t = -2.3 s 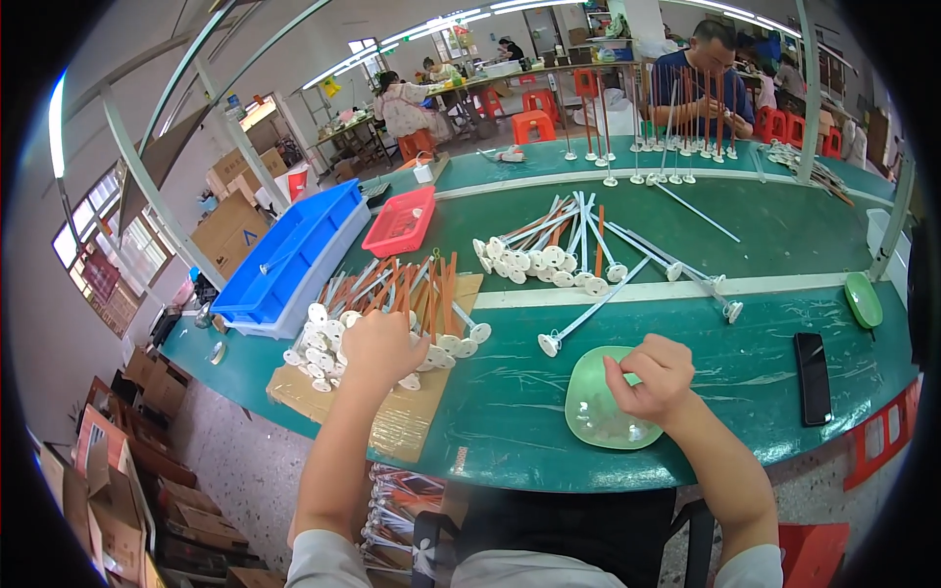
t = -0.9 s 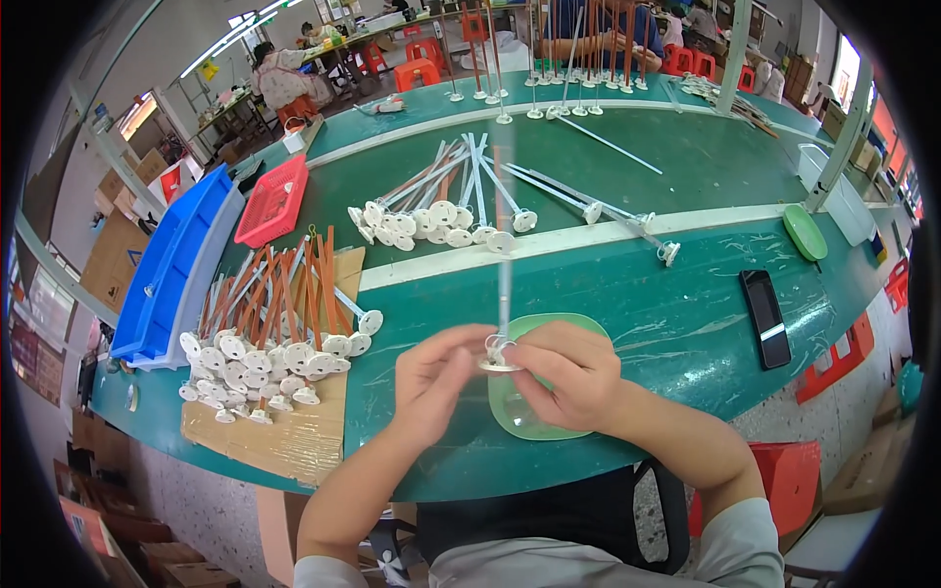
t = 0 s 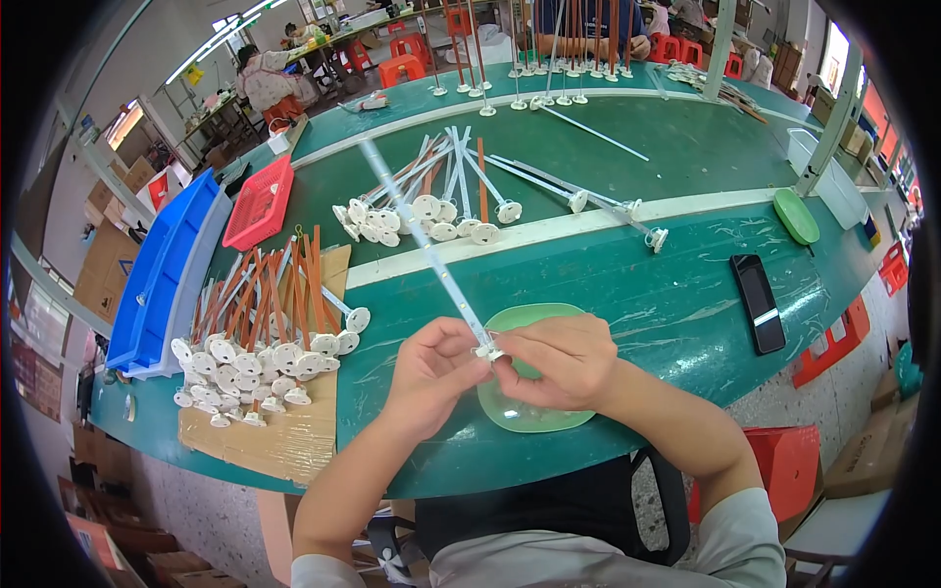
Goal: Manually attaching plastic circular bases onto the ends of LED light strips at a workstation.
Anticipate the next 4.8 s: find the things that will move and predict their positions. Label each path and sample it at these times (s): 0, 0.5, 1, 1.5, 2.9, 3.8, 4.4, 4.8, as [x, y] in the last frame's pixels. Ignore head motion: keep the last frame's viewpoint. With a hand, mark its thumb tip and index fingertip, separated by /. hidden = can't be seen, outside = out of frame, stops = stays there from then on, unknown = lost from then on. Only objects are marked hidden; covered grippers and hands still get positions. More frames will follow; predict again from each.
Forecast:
LED strip with white round base: [432, 256] [407, 256] [407, 248] [368, 251] [391, 258] [341, 295] [366, 377] [372, 372]
left hand: [481, 359]/[476, 336] [479, 363]/[477, 320] [466, 360]/[471, 310] [469, 349]/[455, 300] [478, 356]/[467, 314] [451, 350]/[432, 306] [465, 389]/[436, 327] [468, 380]/[444, 324]
right hand: [509, 358]/[507, 341] [503, 352]/[494, 338] [503, 347]/[494, 333] [513, 384]/[508, 369] [518, 375]/[509, 366] [514, 339]/[517, 332] [498, 368]/[500, 356] [495, 371]/[496, 360]

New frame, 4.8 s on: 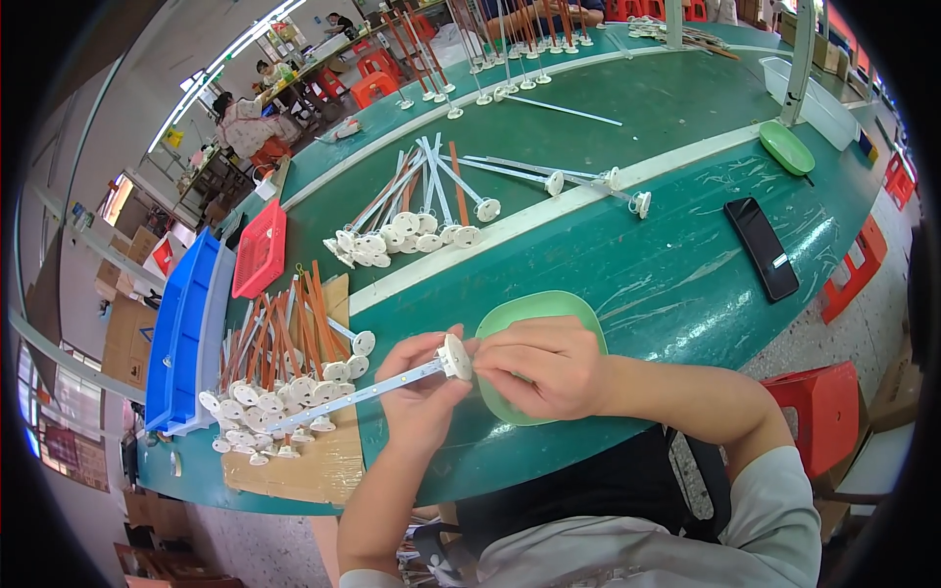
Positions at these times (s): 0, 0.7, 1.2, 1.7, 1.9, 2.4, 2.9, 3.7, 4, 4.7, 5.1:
LED strip with white round base: [370, 391] [368, 380] [313, 339] hidden hidden hidden hidden hidden hidden hidden hidden
LED strip with white round base: [465, 187] [465, 187] [465, 187] [465, 187] [465, 187] [465, 187] [480, 170] [457, 200] [436, 236] [401, 263] [363, 255]
left hand: [467, 383]/[436, 333] [464, 383]/[440, 340] [459, 362]/[442, 327] [286, 385]/[262, 389] [291, 382]/[262, 385] [483, 324]/[465, 333] [490, 324]/[478, 336] [484, 337]/[500, 312] [466, 331]/[490, 310] [471, 343]/[484, 316] [453, 324]/[460, 297]
right hand: [487, 370]/[483, 361] [485, 366]/[483, 358] [494, 348]/[489, 336] [496, 347]/[499, 342] [494, 346]/[498, 340] [532, 221]/[535, 212] [498, 195]/[510, 190] [490, 302]/[493, 293] [493, 341]/[482, 321] [494, 340]/[476, 328] [508, 325]/[501, 315]

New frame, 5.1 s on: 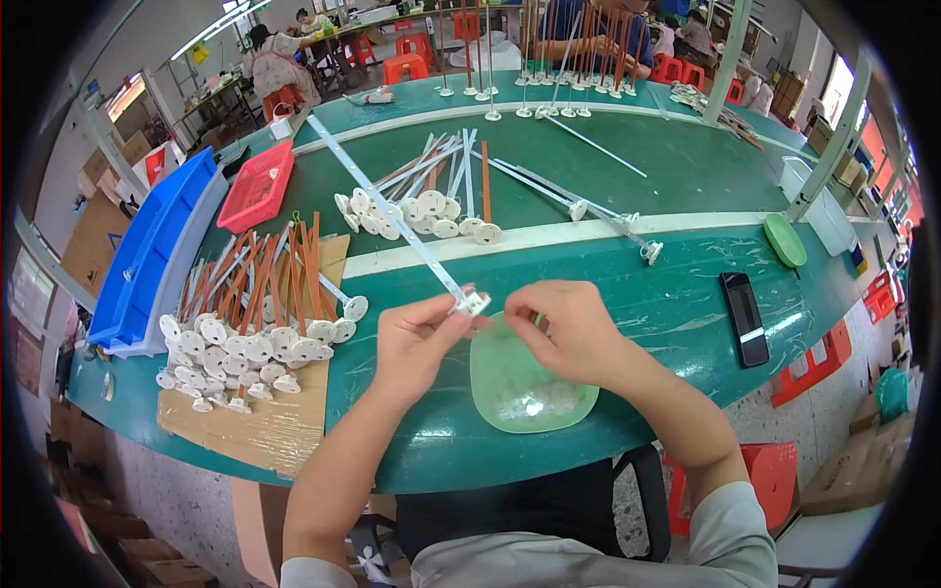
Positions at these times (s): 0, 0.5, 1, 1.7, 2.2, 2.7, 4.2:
LED strip with white round base: [394, 218] [401, 209] [399, 218] [400, 244] [386, 308] [384, 295] [314, 181]
left hand: [465, 313]/[474, 289] [472, 313]/[477, 289] [468, 318]/[473, 293] [448, 320]/[463, 292] [461, 347]/[461, 297] [457, 344]/[459, 298] [396, 315]/[390, 288]
right hand: [516, 328]/[512, 316] [514, 374]/[508, 361] [512, 345]/[513, 338] [507, 333]/[507, 325] [495, 351]/[498, 344] [492, 354]/[487, 342] [500, 335]/[497, 323]

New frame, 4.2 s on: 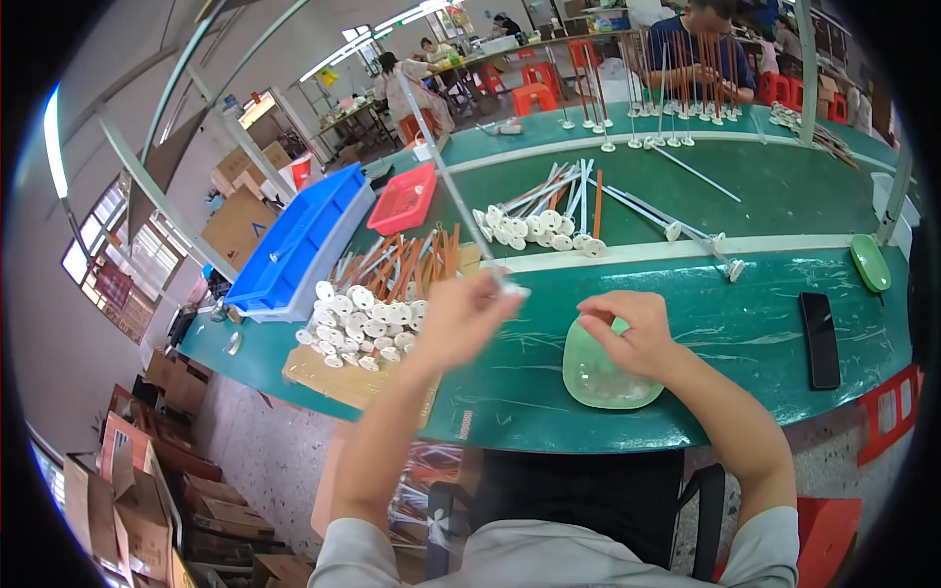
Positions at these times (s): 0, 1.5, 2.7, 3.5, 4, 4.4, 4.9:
orange-backed LED strip with white round base: [597, 212] [599, 203] [543, 209] [563, 205] [584, 211] [593, 215] [594, 218]
left hand: [511, 297]/[509, 278] [579, 292]/[572, 306] [589, 324]/[600, 299] [585, 327]/[596, 305] stops
right hand: [587, 321]/[586, 310] [617, 274]/[620, 259] [605, 315]/[604, 307] [603, 319]/[601, 313] [611, 314]/[611, 301] stops

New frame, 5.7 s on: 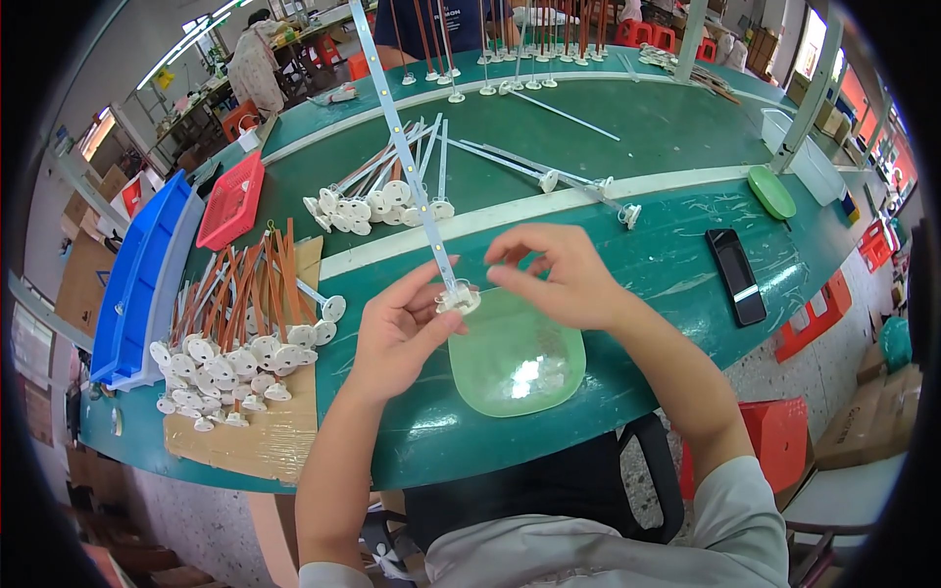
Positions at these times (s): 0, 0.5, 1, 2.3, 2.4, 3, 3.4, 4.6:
orange-backed LED strip with white round base: [407, 162] [420, 157] [374, 176] [315, 252] [326, 255] [374, 296] [358, 283] [368, 258]
left hand: [454, 311]/[455, 262] [466, 327]/[463, 273] [443, 300]/[433, 257] [438, 316]/[435, 268] [431, 320]/[432, 268] [428, 345]/[438, 290] [432, 328]/[432, 287] [448, 358]/[453, 308]
right hand: [503, 272]/[494, 248] [482, 306]/[484, 293] [523, 380]/[512, 366] [488, 305]/[486, 296] [487, 320]/[488, 310] [477, 348]/[480, 336] [482, 334]/[471, 323] [492, 339]/[486, 333]

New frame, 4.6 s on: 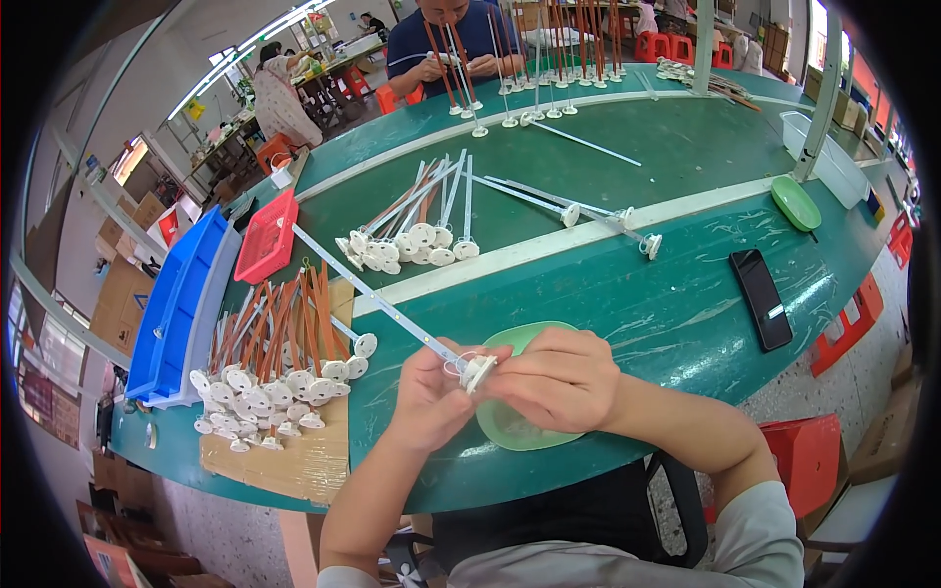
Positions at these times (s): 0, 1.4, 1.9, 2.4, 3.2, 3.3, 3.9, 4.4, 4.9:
LED strip with white round base: hidden hidden hidden [392, 208] [416, 248] [414, 247] [442, 236] [393, 237] [422, 245]
left hand: [464, 399]/[471, 352] [267, 335]/[246, 335] [455, 314]/[444, 328] [458, 310]/[447, 318] [488, 367]/[499, 329] [488, 377]/[499, 337] [479, 375]/[496, 335] [463, 341]/[463, 306] [474, 338]/[480, 314]
right hand: [507, 381]/[499, 377] [495, 364]/[507, 365] [501, 346]/[513, 345] [370, 237]/[372, 228] [509, 359]/[489, 357] [517, 362]/[501, 360] [510, 367]/[497, 365] [510, 364]/[504, 353] [505, 392]/[503, 378]

